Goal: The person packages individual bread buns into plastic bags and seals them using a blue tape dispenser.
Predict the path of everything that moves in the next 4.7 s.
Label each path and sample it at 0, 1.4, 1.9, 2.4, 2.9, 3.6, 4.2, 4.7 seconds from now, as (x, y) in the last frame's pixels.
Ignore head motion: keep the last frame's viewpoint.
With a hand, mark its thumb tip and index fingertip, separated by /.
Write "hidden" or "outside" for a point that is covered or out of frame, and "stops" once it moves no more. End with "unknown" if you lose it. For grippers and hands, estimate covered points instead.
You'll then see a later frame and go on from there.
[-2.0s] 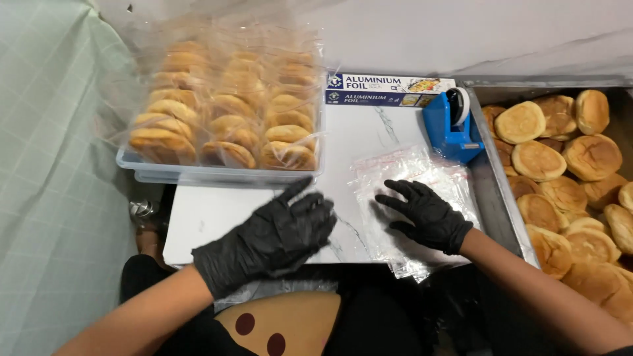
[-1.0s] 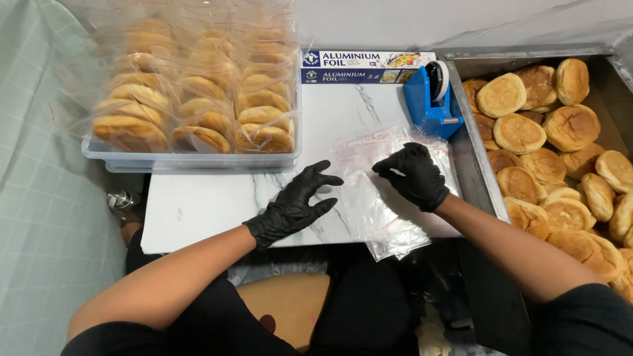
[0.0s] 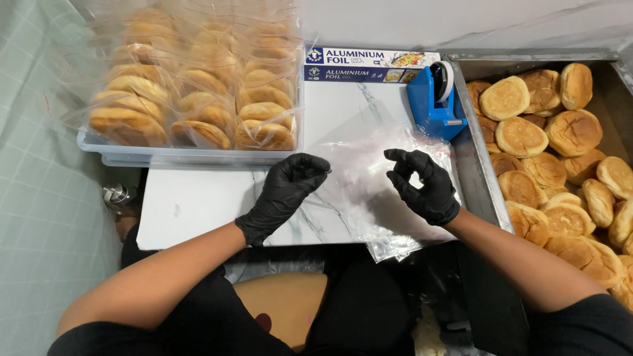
clear plastic bag: (366, 183) (354, 204) (356, 228) (347, 220) (352, 221) (345, 231) (345, 227) (347, 236)
left hand: (327, 176)/(325, 161) (327, 185)/(325, 171) (347, 204)/(346, 192) (335, 195)/(333, 185) (334, 199)/(333, 183) (333, 196)/(324, 196) (334, 192)/(336, 178) (337, 198)/(339, 196)
right hand: (385, 172)/(388, 149) (365, 201)/(365, 191) (354, 206)/(349, 203) (358, 196)/(356, 178) (367, 181)/(368, 182) (365, 186)/(364, 186) (370, 179)/(369, 186) (371, 179)/(371, 184)

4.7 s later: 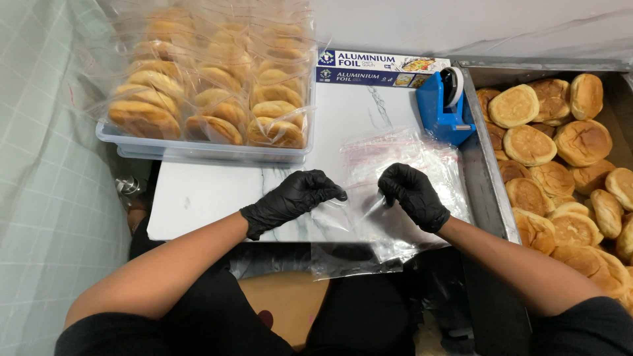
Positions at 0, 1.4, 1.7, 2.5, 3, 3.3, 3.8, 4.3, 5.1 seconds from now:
clear plastic bag: (354, 232) (354, 223) (351, 220) (354, 197) (359, 195) (360, 212) (358, 229) (360, 243) (352, 232)
left hand: (344, 196)/(346, 195) (342, 189)/(340, 198) (336, 181)/(335, 192) (330, 173)/(334, 169) (324, 192)/(324, 182) (328, 209)/(335, 193) (338, 199)/(339, 193) (335, 196)/(328, 205) (326, 170)/(327, 196)
right hand: (379, 180)/(378, 185) (380, 194)/(380, 181) (382, 193)/(380, 185) (370, 200)/(370, 186) (386, 163)/(390, 153) (388, 172)/(386, 167) (378, 189)/(374, 195) (381, 194)/(381, 205) (388, 178)/(380, 206)

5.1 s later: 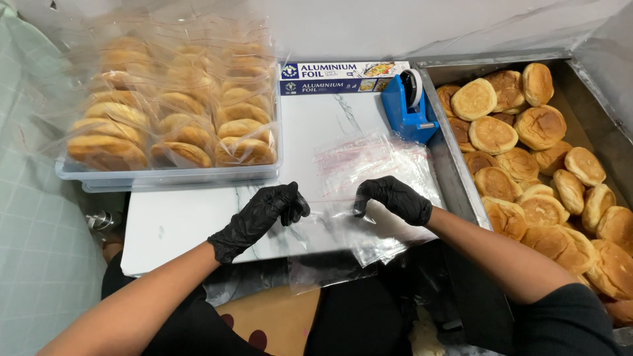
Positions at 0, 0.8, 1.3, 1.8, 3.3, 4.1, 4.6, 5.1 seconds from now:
clear plastic bag: (331, 242) (338, 245) (341, 245) (342, 240) (343, 226) stops
pale-edged bread bun: (585, 166) (585, 166) (585, 166) (585, 166) (585, 166) (585, 166) (592, 161) (588, 124)
left hand: (299, 184)/(304, 208) (307, 199)/(307, 211) (306, 200)/(307, 214) (307, 195)/(309, 212) (307, 209)/(309, 216) (298, 213)/(303, 219) stops
right hand: (359, 185)/(356, 213) (357, 192)/(354, 200) (356, 182)/(356, 200) (363, 177)/(358, 195) (366, 169)/(359, 163) (542, 164)/(599, 154) (544, 172)/(598, 153) (586, 143)/(606, 120)

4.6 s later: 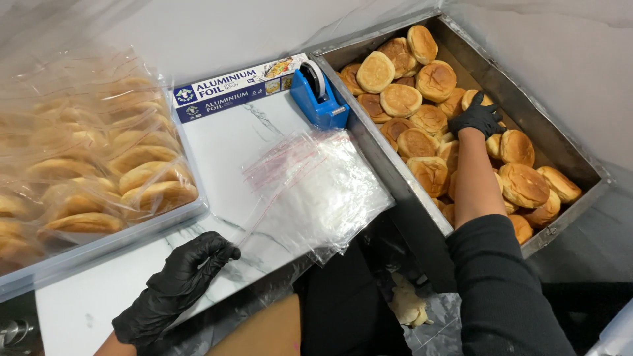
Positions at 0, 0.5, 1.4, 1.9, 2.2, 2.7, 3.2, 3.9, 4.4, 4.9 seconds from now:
clear plastic bag: (277, 247) (278, 242) (279, 249) (278, 243) (278, 242) (268, 242) (254, 277) (261, 259) (261, 266) (262, 271)
golden brown creased bun: (452, 103) (452, 103) (425, 112) (431, 105) (421, 111) (398, 55) (215, 170) (220, 219) (224, 234) (236, 243)
pale-edged bread bun: (477, 103) (465, 72) (460, 105) stops
left hand: (228, 251)/(235, 255) (229, 251)/(236, 254) (230, 251)/(235, 250) (227, 246)/(235, 251) (227, 247)/(234, 248) (225, 238)/(230, 238) (246, 269)/(255, 271) (227, 228)/(234, 236) (218, 216)/(225, 227) (219, 217)/(223, 221)
right hand: (447, 122)/(482, 93) (469, 88)/(477, 64) (427, 93)/(444, 81) (454, 75)/(447, 94) (418, 104)/(418, 98) (402, 43)/(405, 33) (235, 156)/(231, 125) (242, 194)/(220, 168) (271, 211)/(225, 167) (247, 222)/(224, 201)

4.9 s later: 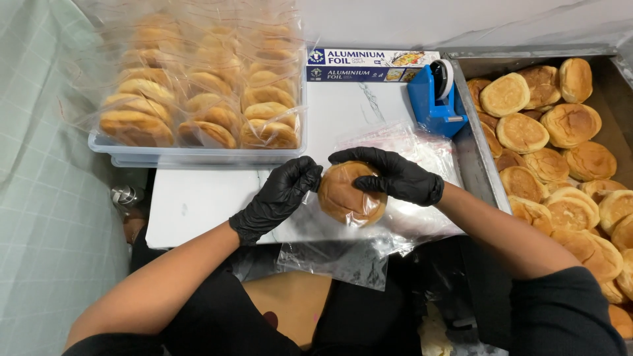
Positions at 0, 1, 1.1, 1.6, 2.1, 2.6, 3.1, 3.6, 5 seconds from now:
clear plastic bag: (338, 232) (335, 218) (338, 210) (337, 208) (344, 203) (338, 196) (333, 187) (332, 192) (328, 188)
golden brown creased bun: (351, 193) (347, 197) (348, 189) (344, 185) (348, 189) (336, 187) (329, 178) (329, 184) (326, 182)
left hand: (318, 170)/(319, 176) (317, 159)/(321, 144) (308, 154)/(313, 136) (330, 201)/(334, 183) (340, 202)/(341, 181) (328, 198)/(327, 176) (324, 190)/(319, 165) (323, 192)/(317, 165) (323, 196)/(319, 163)
right hand: (348, 184)/(333, 158) (343, 183)/(339, 158) (345, 175)/(343, 147) (349, 166)/(351, 147) (360, 144)/(359, 138) (362, 150)/(358, 136) (354, 172)/(349, 150) (351, 167)/(351, 161) (352, 166)/(349, 156)

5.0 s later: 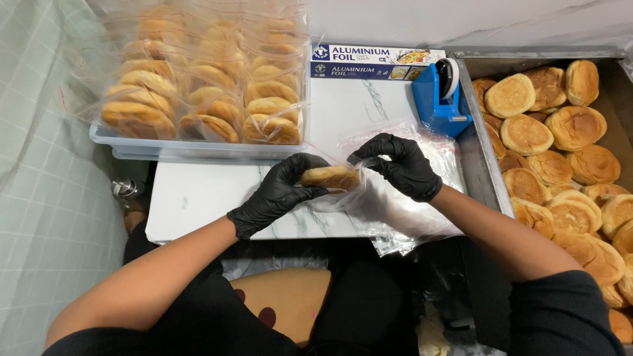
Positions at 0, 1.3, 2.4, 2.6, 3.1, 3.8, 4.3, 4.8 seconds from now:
clear plastic bag: (331, 184) (321, 187) (338, 167) (340, 160) (335, 155) (329, 176) (323, 176) (318, 183)
golden brown creased bun: (329, 178) (317, 186) (340, 172) (342, 163) (334, 157) (332, 175) (324, 177) (316, 184)
left hand: (326, 192)/(323, 159) (303, 155)/(311, 157) (301, 160)/(302, 159) (292, 151)/(291, 148) (326, 173)/(326, 161) (332, 181)/(330, 162) (316, 185)/(313, 163) (317, 188)/(314, 164)
right hand: (356, 163)/(354, 153) (355, 171)/(354, 163) (348, 161)/(347, 139) (354, 154)/(358, 141) (352, 154)/(358, 132) (353, 163)/(346, 166) (346, 168)/(345, 148) (336, 188)/(339, 170)

